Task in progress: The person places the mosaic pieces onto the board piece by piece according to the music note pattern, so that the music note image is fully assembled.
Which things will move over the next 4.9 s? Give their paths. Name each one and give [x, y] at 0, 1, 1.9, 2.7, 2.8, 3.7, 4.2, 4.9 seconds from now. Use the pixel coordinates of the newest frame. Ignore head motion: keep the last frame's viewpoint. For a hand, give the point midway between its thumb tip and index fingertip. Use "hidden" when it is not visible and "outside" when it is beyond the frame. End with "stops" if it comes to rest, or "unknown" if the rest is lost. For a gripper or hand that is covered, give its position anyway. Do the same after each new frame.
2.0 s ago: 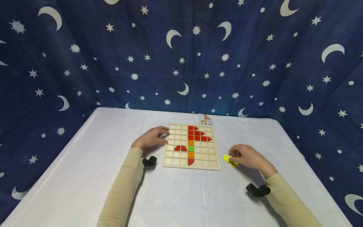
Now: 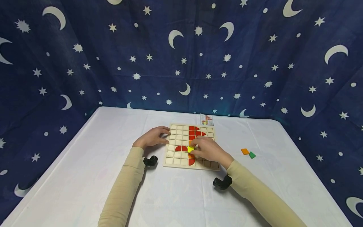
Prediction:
yellow square tile: [191, 150] [184, 155] stops
orange square tile: [245, 151] [245, 151] [245, 151] [240, 149] [237, 148] [233, 147] [225, 140] [185, 152]
right hand: [191, 151] [185, 157] [211, 148] [242, 151] [239, 151] [235, 147] [227, 142] [187, 153]

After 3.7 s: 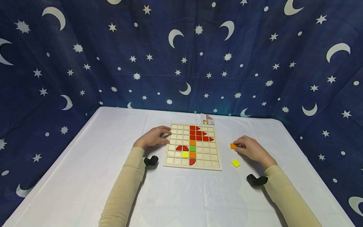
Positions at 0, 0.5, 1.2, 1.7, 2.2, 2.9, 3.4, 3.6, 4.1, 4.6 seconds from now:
orange square tile: [234, 146] [225, 140] [186, 152] [178, 155] stops
right hand: [236, 147] [228, 141] [188, 153] [179, 156] [178, 155] [187, 152] [218, 152] [227, 155] [236, 166] [236, 164]

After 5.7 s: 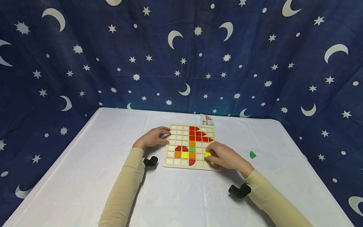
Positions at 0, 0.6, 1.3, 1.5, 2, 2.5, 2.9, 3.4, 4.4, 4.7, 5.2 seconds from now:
yellow square tile: [208, 154] [186, 161] stops
green quarter-circle tile: [252, 154] [252, 154] [252, 154] [252, 154] [252, 154] [252, 154] [252, 154] [243, 153] [236, 153] [232, 153] [192, 156]
right hand: [209, 157] [186, 163] [185, 162] [184, 163] [202, 155] [248, 151] [254, 155] [244, 154] [237, 155] [232, 154] [193, 157]

